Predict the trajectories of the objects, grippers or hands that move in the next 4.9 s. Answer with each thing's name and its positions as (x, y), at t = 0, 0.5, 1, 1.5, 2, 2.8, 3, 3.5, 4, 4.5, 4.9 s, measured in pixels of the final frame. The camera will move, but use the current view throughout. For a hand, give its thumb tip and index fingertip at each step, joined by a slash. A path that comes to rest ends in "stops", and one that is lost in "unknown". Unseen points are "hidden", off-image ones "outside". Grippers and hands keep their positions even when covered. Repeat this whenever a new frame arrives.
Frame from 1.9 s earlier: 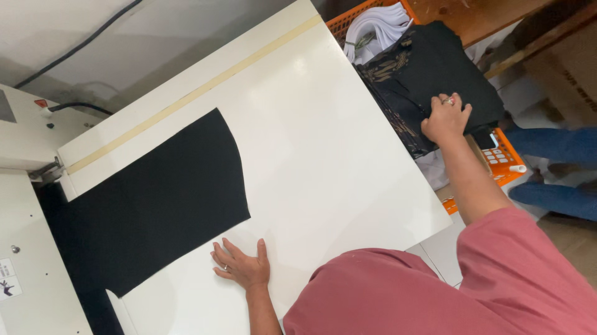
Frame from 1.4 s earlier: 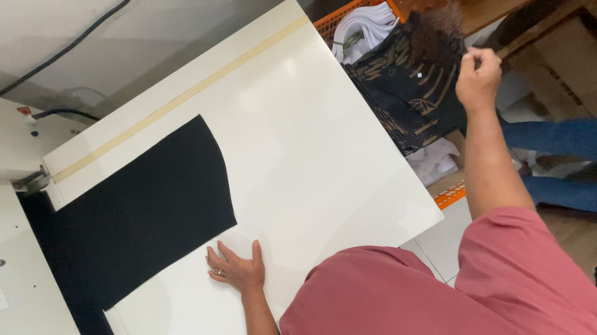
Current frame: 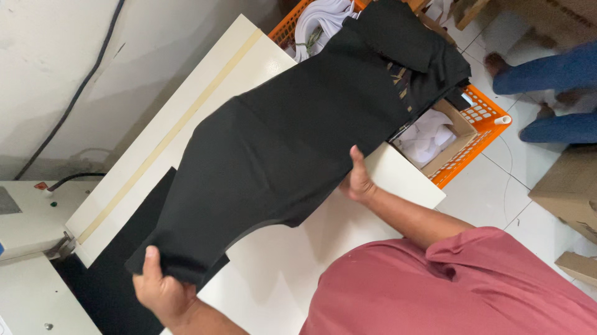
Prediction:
black fabric panel with patterned underside: (285, 149) (269, 181) (264, 184) (265, 188) (275, 185) (301, 166) (301, 167) (283, 187) (276, 187) (278, 187) (273, 187)
left hand: (151, 251)/(157, 240) (168, 292)/(163, 281) (179, 300)/(169, 281) (190, 293)/(176, 279) (191, 294)/(183, 289) (287, 219)/(281, 220) (275, 223)/(270, 222) (193, 296)/(193, 297) (211, 273)/(188, 277) (222, 253)/(202, 260) (226, 252)/(201, 261)
right hand: (352, 149)/(322, 148) (355, 141)/(361, 125) (346, 144)/(350, 124) (353, 134)/(362, 108) (358, 115)/(363, 98) (364, 118)/(370, 115) (364, 119)/(370, 118) (365, 116)/(375, 117) (333, 131)/(334, 107) (312, 123)/(322, 92) (324, 151)/(331, 120)

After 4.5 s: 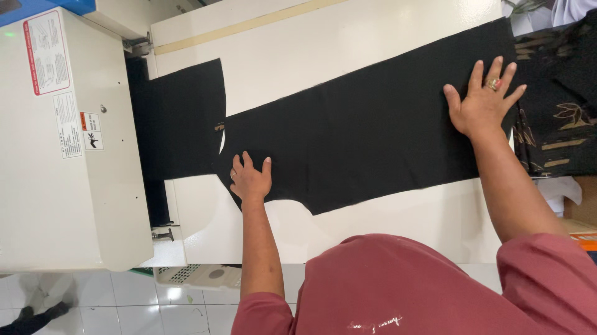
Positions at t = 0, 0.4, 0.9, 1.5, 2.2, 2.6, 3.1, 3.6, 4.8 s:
black fabric panel with patterned underside: (368, 135) (365, 132) (363, 127) (361, 118) (356, 121) (351, 115) (343, 107) (330, 107) (311, 104)
left hand: (268, 160)/(244, 154) (272, 162)/(245, 155) (288, 159)/(262, 151) (283, 150)/(257, 142) (280, 152)/(252, 143) (281, 153)/(255, 146) (273, 144)/(248, 138) (265, 142)/(240, 136) (249, 141)/(223, 135)
right hand: (442, 91)/(476, 64) (432, 128)/(461, 100) (426, 146)/(450, 119) (415, 98)/(440, 68) (430, 135)/(456, 106) (430, 147)/(454, 118) (420, 143)/(442, 114) (412, 141)/(432, 112) (394, 141)/(410, 111)

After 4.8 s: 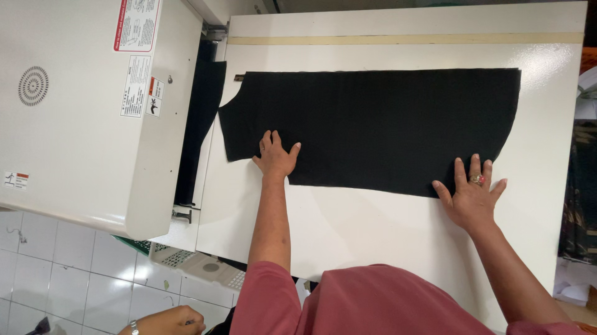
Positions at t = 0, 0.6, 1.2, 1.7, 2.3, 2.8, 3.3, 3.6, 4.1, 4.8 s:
black fabric panel with patterned underside: (368, 128) (356, 129) (341, 126) (336, 124) (337, 124) (330, 122) (323, 117) (322, 117) (322, 116) (292, 109)
black fabric panel with patterned underside: (580, 186) (580, 186) (580, 186) (580, 186) (580, 186) (580, 186) (580, 186) (580, 186) (580, 186) outside
left hand: (299, 145)/(275, 133) (299, 141)/(272, 129) (300, 136)/(272, 127) (295, 135)/(266, 126) (305, 138)/(277, 127) (300, 135)/(272, 125) (294, 133)/(267, 124) (329, 126)/(298, 107) (404, 145)/(377, 111) (333, 193)/(301, 177)
right hand: (436, 186)/(458, 162) (455, 192)/(481, 171) (455, 193)/(481, 173) (455, 193)/(483, 174) (455, 193)/(484, 174) (455, 192)/(484, 174) (457, 193)/(485, 175) (457, 192)/(485, 175) (456, 192)/(486, 174) outside

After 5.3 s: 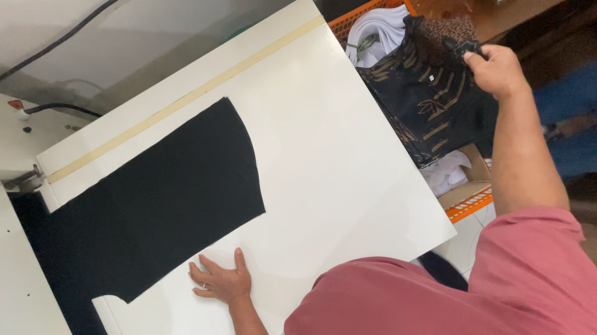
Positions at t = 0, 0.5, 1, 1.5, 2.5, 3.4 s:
black fabric panel with patterned underside: (434, 93) (373, 80) (364, 116) (325, 138) (324, 135) (303, 141)
left hand: (237, 250)/(199, 258) (236, 253)/(197, 260) (237, 253)/(197, 259) (236, 253)/(195, 260) (273, 199)/(243, 186) (246, 203)/(212, 196)
right hand: (467, 56)/(468, 63) (418, 28)/(398, 26) (279, 103)/(272, 104) (219, 177)/(215, 178) (348, 183)/(347, 177) (410, 132)/(413, 140)

